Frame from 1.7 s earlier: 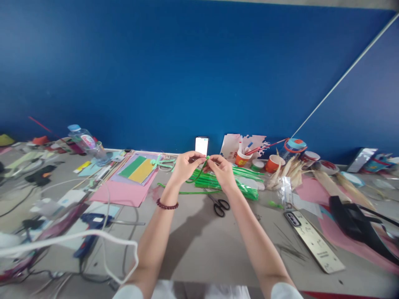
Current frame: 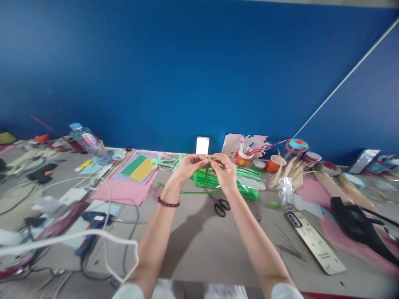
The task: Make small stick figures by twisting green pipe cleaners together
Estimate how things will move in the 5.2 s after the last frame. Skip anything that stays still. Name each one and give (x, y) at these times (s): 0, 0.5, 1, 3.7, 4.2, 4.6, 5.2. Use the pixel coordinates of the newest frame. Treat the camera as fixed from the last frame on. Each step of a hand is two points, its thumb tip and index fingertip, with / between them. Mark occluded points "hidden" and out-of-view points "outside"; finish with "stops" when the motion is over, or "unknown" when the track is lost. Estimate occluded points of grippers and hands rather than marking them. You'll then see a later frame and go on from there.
green pipe cleaner: (206, 174) (199, 174) (196, 174) (174, 208) (175, 203) stops
left hand: (210, 162)/(208, 163) (209, 160)/(207, 162) (210, 160)/(208, 162) (193, 197)/(196, 197) (195, 200)/(200, 198) (199, 201)/(202, 199) (198, 201)/(201, 200)
right hand: (211, 160)/(208, 157) (211, 160)/(209, 157) (211, 161)/(209, 157) (240, 213)/(232, 201) (203, 200)/(201, 198) stops

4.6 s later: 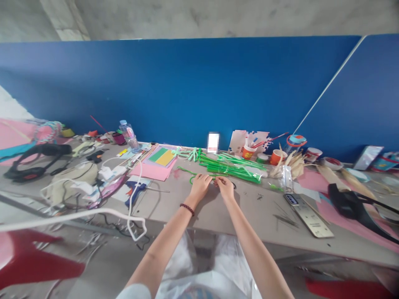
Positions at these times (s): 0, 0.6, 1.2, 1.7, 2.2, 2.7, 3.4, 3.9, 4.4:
green pipe cleaner: (192, 179) (192, 181) (193, 182) (192, 183) (192, 186) (212, 181) (212, 173) stops
left hand: (210, 181)/(212, 180) (209, 182)/(211, 181) (211, 183)/(213, 183) (212, 180)/(213, 180) (210, 180)/(211, 181) (212, 181)/(214, 183) (214, 173)/(215, 178) stops

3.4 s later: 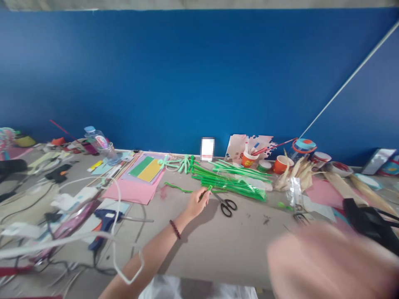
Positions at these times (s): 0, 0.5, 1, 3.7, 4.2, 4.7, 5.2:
green pipe cleaner: (207, 190) (206, 192) (206, 190) (203, 211) (203, 211) (202, 210) (202, 207)

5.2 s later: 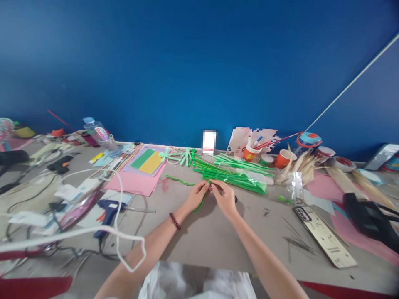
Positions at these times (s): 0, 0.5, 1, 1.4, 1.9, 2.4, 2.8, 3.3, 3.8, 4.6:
green pipe cleaner: (203, 199) (202, 201) (211, 188) (212, 185) (213, 185) (212, 186) (214, 186) (214, 184) (215, 182) (215, 179)
left hand: (209, 184)/(209, 192) (210, 185)/(209, 193) (215, 191)/(213, 191) (209, 189)/(211, 191) (210, 189)/(212, 193) (210, 191)/(214, 193) (212, 190)/(214, 191) (210, 186)/(212, 188) (207, 182)/(209, 185) (204, 180)/(203, 182)
right hand: (212, 186)/(209, 182) (213, 185)/(211, 182) (215, 183)/(215, 186) (215, 183)/(214, 187) (215, 182)/(216, 187) (214, 184)/(216, 194) (216, 182)/(220, 194) (222, 179)/(224, 190) (226, 177)/(228, 188) (233, 175)/(234, 186)

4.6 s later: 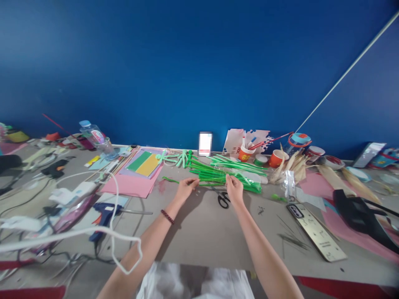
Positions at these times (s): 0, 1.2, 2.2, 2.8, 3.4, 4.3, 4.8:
green pipe cleaner: (211, 179) (184, 180) (187, 185) (188, 185) (182, 180) (188, 181) (192, 181)
green pipe cleaner: (201, 184) (196, 184) (197, 176) (198, 179) (198, 187) (206, 189) (207, 184)
left hand: (200, 180)/(200, 182) (190, 172)/(193, 175) (192, 174)/(193, 181) (195, 175)/(194, 181) (192, 174)/(189, 174) unknown
right hand: (228, 174)/(229, 186) (208, 188)/(205, 184) (209, 184)/(207, 186) (203, 187)/(200, 192) (203, 192)/(208, 201) (209, 191)/(206, 190) (217, 179)/(213, 178)

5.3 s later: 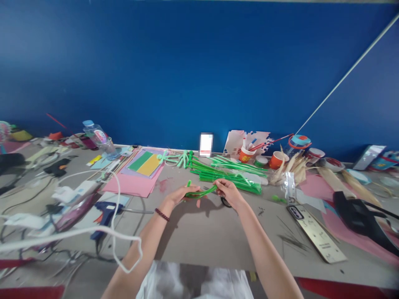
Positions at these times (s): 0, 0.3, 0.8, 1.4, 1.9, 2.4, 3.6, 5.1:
green pipe cleaner: (187, 184) (184, 186) (186, 187) (195, 182) (195, 182) (199, 183) (204, 186) (202, 184)
green pipe cleaner: (202, 193) (208, 178) (200, 205) (195, 201) (194, 201) (194, 205) stops
right hand: (216, 181)/(215, 184) (226, 175)/(224, 177) (212, 186)/(210, 190) (209, 186)/(209, 181) (210, 184)/(208, 181) (212, 183)/(208, 184) (212, 182)/(212, 185) (211, 184)/(209, 182)

